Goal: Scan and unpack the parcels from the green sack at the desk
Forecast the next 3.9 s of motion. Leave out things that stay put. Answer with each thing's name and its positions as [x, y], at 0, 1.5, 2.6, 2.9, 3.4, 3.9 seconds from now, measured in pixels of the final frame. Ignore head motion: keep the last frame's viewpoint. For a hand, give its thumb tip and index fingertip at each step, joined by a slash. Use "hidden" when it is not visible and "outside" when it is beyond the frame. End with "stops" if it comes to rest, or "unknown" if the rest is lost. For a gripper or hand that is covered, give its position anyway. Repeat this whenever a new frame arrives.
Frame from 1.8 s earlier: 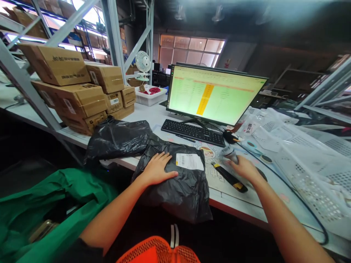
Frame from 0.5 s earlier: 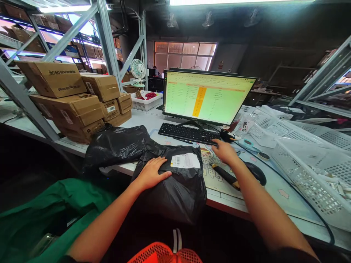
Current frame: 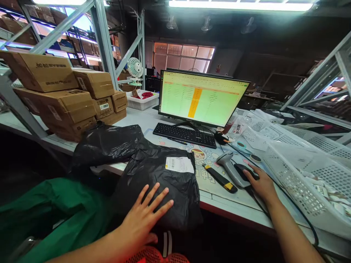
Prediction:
black plastic mailer parcel: [160, 186] [171, 151] [170, 175] [168, 173] [168, 172] [148, 169]
black and yellow utility knife: [220, 178] [220, 178] [179, 167] [214, 165] [220, 178] [220, 178]
left hand: [152, 235]/[173, 201] [138, 143]/[136, 141] [158, 156]/[161, 155] [156, 160]/[157, 162] [173, 151]/[173, 153] [129, 128]/[128, 128]
right hand: [244, 170]/[244, 163] [242, 168]/[241, 161] [185, 170]/[179, 164] [212, 166]/[208, 161] [174, 169]/[173, 159] [167, 197]/[173, 200]

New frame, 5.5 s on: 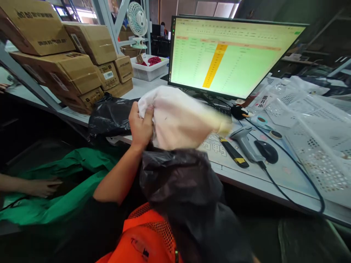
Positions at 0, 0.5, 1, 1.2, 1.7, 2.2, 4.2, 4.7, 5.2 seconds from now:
black plastic mailer parcel: [110, 117] [110, 117] [110, 117] [110, 117] [110, 117] [110, 117] [121, 117] [118, 117] [146, 99]
gray handheld barcode scanner: [246, 144] [246, 144] [246, 144] [242, 138] [250, 132] [242, 127] [245, 141] [245, 141] [242, 136]
white and cream plastic packet: [178, 118] [168, 135] [174, 149] [174, 151] [174, 152] [174, 155] hidden hidden hidden
left hand: [152, 105]/[145, 112] [162, 132]/[161, 126] [168, 133]/[169, 130] [166, 132]/[168, 130] [165, 131]/[168, 130] [165, 131]/[168, 130] [146, 125]/[138, 111] [140, 123]/[142, 116] [96, 74]/[109, 91]

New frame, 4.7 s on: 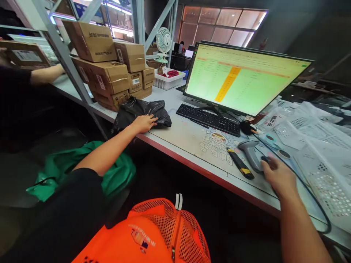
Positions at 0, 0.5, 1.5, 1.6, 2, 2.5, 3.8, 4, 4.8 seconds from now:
black plastic mailer parcel: [141, 115] [169, 104] [170, 132] [165, 132] [162, 136] [164, 135] [176, 141] [177, 139] [181, 145]
gray handheld barcode scanner: [251, 154] [249, 150] [250, 142] [252, 147] [254, 155] stops
black and yellow utility knife: [240, 164] [240, 164] [240, 164] [240, 164] [240, 164] [240, 164] [187, 132] [230, 152] [236, 162]
left hand: [156, 124]/[158, 118] [137, 81]/[142, 94] [152, 106]/[150, 119] [148, 109]/[146, 120] [149, 110]/[146, 123] [157, 118]/[151, 124] [186, 161]/[196, 160] [189, 165]/[197, 161] [181, 136]/[180, 138]
right hand: [262, 162]/[266, 160] [243, 155]/[250, 154] [246, 147]/[250, 147] [248, 152]/[254, 151] [235, 136]/[237, 131] [217, 128]/[221, 126] [190, 130]/[182, 129] [231, 151]/[225, 150] [178, 134]/[174, 128]

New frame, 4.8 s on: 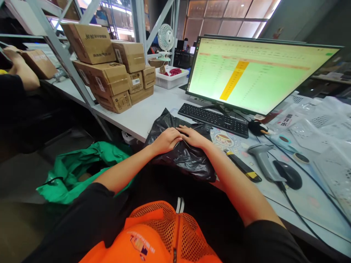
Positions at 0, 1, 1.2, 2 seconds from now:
black plastic mailer parcel: [180, 148] [175, 151] [175, 149] [171, 160]
left hand: [181, 138]/[180, 141] [163, 178]/[160, 174] [166, 168]/[166, 167] [149, 192]/[152, 192]
right hand: [179, 135]/[174, 129] [178, 134]/[176, 130] [164, 149]/[162, 136] [162, 120]/[161, 120]

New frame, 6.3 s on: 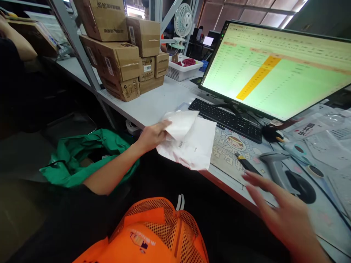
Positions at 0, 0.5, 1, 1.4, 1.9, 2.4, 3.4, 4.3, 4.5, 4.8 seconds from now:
white plastic packet: [192, 146] [187, 136] [180, 138] stops
pink garment in clear bag: [179, 124] [149, 120] [149, 106] [162, 98] [175, 103] [175, 105] [167, 111] [168, 111] [168, 111] [178, 116]
left hand: [165, 131]/[170, 122] [130, 113]/[140, 114] [139, 120]/[133, 111] [143, 119]/[139, 113] [156, 124]/[153, 118] [156, 123]/[154, 116] [158, 123]/[150, 114] [158, 124]/[152, 115] [158, 124]/[152, 114] [174, 137]/[174, 129]
right hand: [246, 184]/[244, 176] [177, 162]/[183, 143] [177, 163]/[184, 143] [178, 162]/[184, 143] [177, 162]/[184, 143] [177, 162]/[184, 143] [177, 162]/[184, 143] [177, 162]/[184, 143] [177, 162]/[184, 143] [188, 153]/[188, 138]

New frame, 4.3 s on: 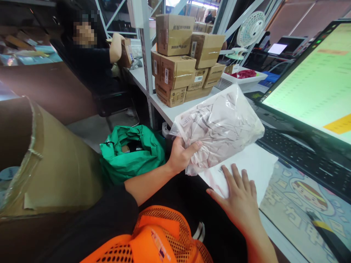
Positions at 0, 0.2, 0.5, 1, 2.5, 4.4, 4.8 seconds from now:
white plastic packet: [241, 172] [241, 172] [241, 172] [241, 172] [241, 172] [254, 180] [236, 171]
pink garment in clear bag: [218, 129] [219, 129] [229, 137] [253, 175] [255, 196] [194, 113] [181, 122]
left hand: [205, 140]/[198, 128] [204, 139]/[197, 127] [219, 160]/[219, 150] [243, 223]/[233, 218] [228, 209]/[227, 214] [192, 135]/[188, 127] [179, 123]/[179, 134]
right hand: [210, 186]/[223, 166] [209, 186]/[222, 166] [231, 183]/[232, 164] [281, 204]/[277, 187] [284, 224]/[272, 202] [230, 207]/[240, 189] [227, 202]/[224, 182]

